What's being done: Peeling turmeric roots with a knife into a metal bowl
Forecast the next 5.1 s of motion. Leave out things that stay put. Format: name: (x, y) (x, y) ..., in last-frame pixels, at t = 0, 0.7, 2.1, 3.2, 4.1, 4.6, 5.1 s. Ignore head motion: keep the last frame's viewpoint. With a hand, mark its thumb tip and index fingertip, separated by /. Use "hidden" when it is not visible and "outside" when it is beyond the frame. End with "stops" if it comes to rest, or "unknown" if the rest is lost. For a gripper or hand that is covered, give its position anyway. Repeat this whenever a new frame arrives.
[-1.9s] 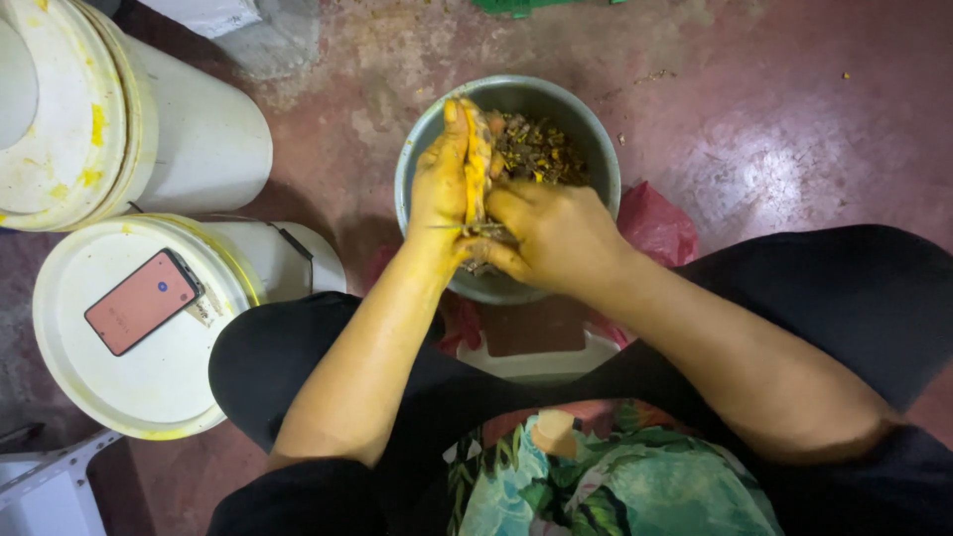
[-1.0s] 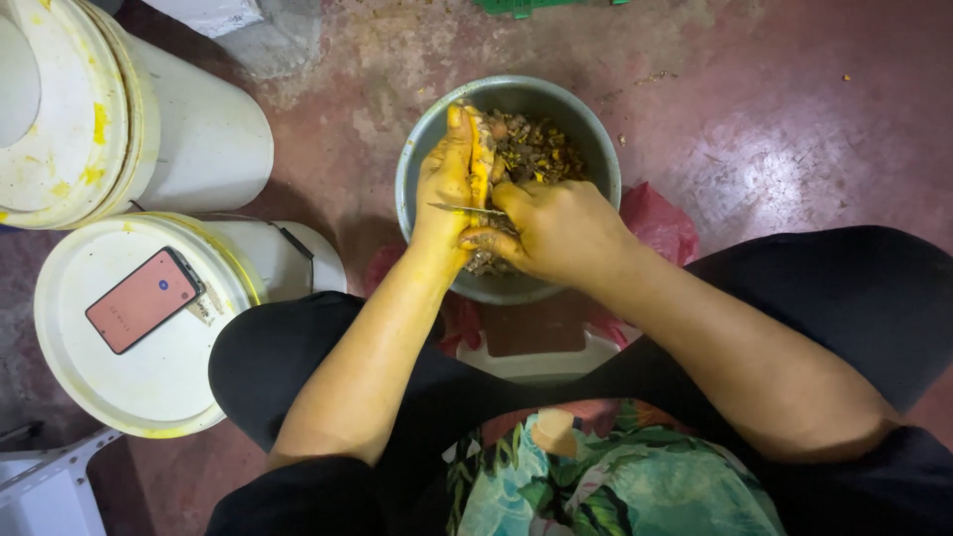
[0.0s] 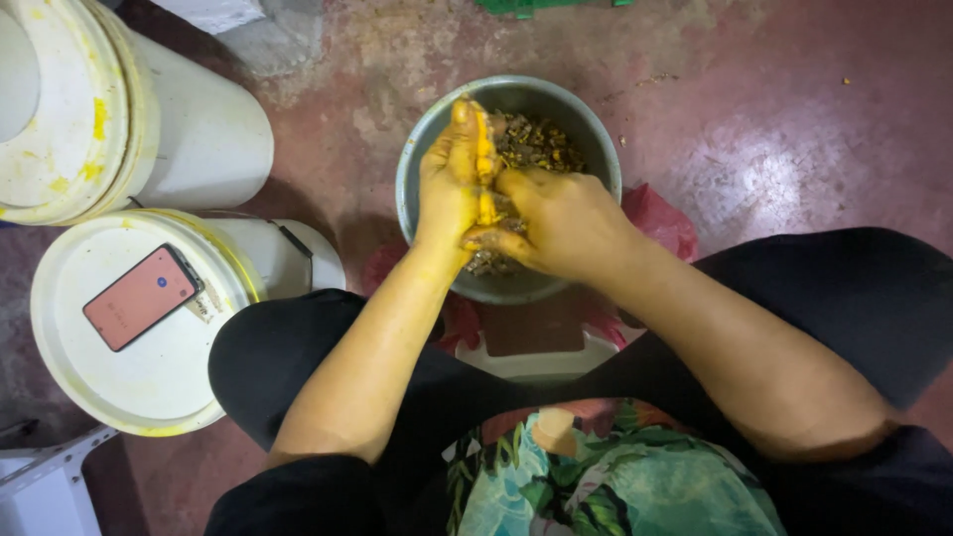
small knife: (484, 189) hidden hidden (487, 167) (477, 207) (477, 199) (477, 192)
left hand: (464, 104)/(489, 131) (453, 103)/(497, 120) (445, 106)/(491, 125) (428, 101)/(483, 114) (437, 103)/(485, 127) (427, 100)/(479, 120) (421, 101)/(461, 122)
right hand: (478, 240)/(510, 200) (484, 241)/(510, 192) (478, 239)/(505, 178) (477, 233)/(512, 185) (476, 228)/(502, 208) (482, 229)/(498, 202) (473, 238)/(500, 196)

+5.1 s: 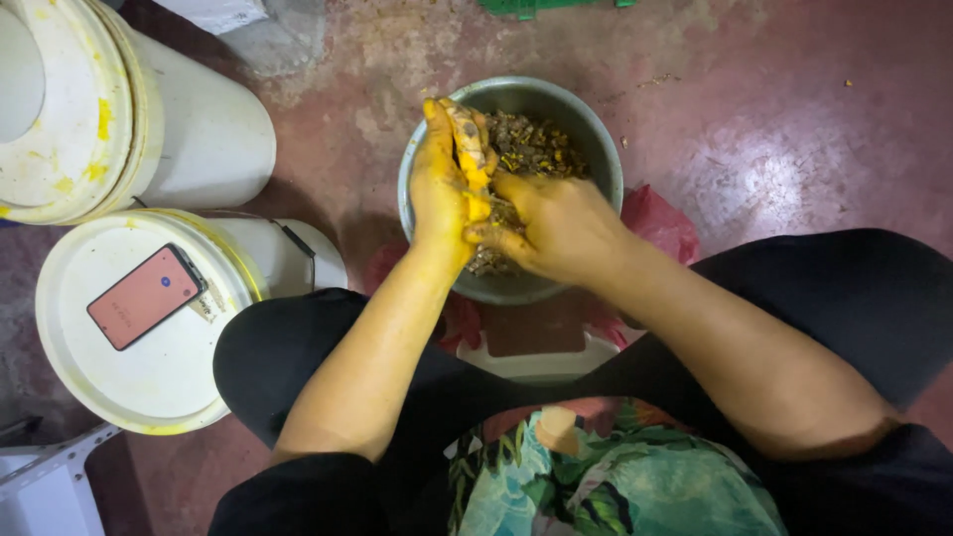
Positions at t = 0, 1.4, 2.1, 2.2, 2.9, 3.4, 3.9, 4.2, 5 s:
turmeric root: (474, 162) (462, 162) (474, 165) (479, 163) (508, 185) (506, 209) (507, 220) (479, 207) (488, 191)
small knife: (479, 195) hidden (473, 173) (476, 171) hidden hidden hidden (483, 212) (481, 184)
left hand: (425, 105)/(464, 125) (419, 110)/(464, 111) (452, 110)/(480, 114) (452, 112)/(483, 117) (488, 139)/(499, 128) (493, 170)/(506, 168) (503, 190)/(509, 200) (469, 164)/(487, 173) (477, 164)/(484, 146)
right hand: (475, 241)/(502, 199) (487, 206)/(510, 198) (494, 192)/(519, 169) (494, 193)/(520, 169) (514, 141)/(525, 142) (522, 171)/(545, 172) (525, 190)/(537, 175) (499, 226)/(508, 190) (505, 199)/(494, 138)

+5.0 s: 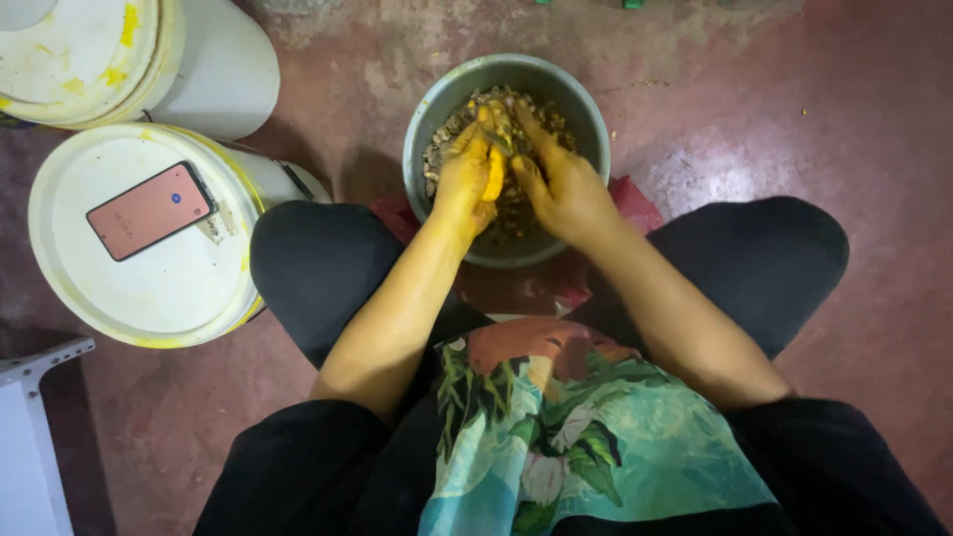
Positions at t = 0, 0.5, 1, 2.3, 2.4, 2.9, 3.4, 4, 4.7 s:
turmeric root: (496, 155) (489, 75) (501, 82) (493, 83) (496, 83) (500, 72) (504, 90) (490, 77) (494, 83)
small knife: (500, 143) (490, 73) (503, 48) (492, 68) (495, 67) (504, 49) (509, 48) (503, 76) (507, 58)
left hand: (489, 128)/(498, 113) (481, 19)/(501, 1) (491, 26)/(506, 28) (472, 24)/(500, 0) (475, 21)/outside (492, 7)/(511, 15) (490, 38)/(509, 55) outside/(508, 28) (480, 14)/(503, 45)
right hand: (519, 159)/(517, 104) (510, 90)/(512, 6) (518, 74)/(511, 14) (514, 97)/(517, 13) (515, 96)/(514, 18) (521, 84)/(510, 14) (524, 70)/(512, 23) (527, 104)/(529, 40) (528, 84)/(519, 38)

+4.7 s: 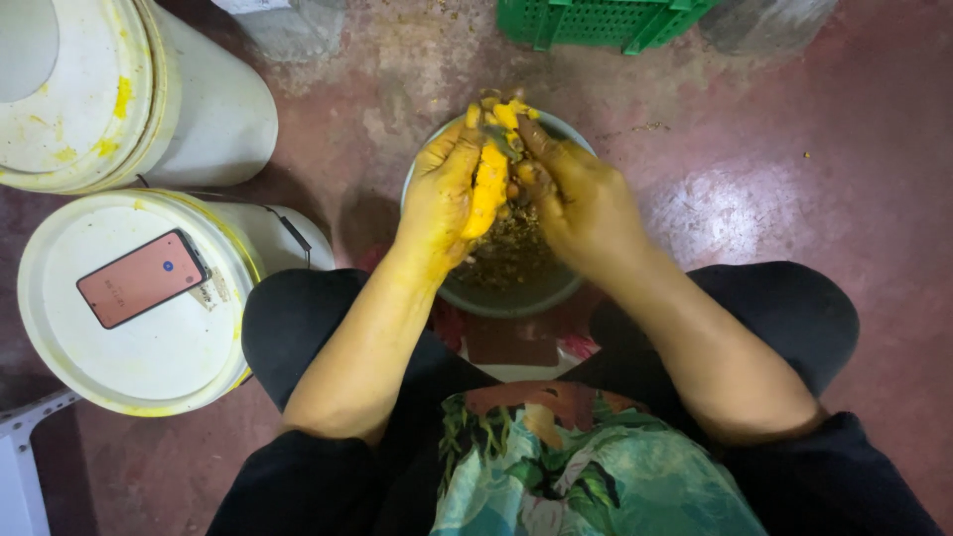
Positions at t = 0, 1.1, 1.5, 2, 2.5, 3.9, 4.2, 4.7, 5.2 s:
turmeric root: (491, 171) (503, 178) (512, 188) (509, 190) (510, 190) (516, 168) (524, 182) (518, 182) (503, 176)
small knife: (505, 144) (510, 152) (519, 141) (520, 161) (526, 141) (513, 168) (527, 139) (526, 147) (542, 130)
left hand: (476, 105)/(501, 132) (502, 139)/(522, 157) (512, 155)/(522, 184) (510, 158)/(518, 184) (514, 148)/(518, 188) (501, 142)/(532, 154) (507, 149)/(520, 202) (512, 151)/(518, 213) (482, 122)/(511, 175)
right hand: (527, 169)/(517, 126) (534, 181)/(534, 115) (547, 171)/(533, 110) (545, 180)/(530, 111) (552, 159)/(535, 141) (533, 189)/(542, 95) (546, 166)/(533, 102) (544, 174)/(528, 113) (559, 157)/(532, 152)

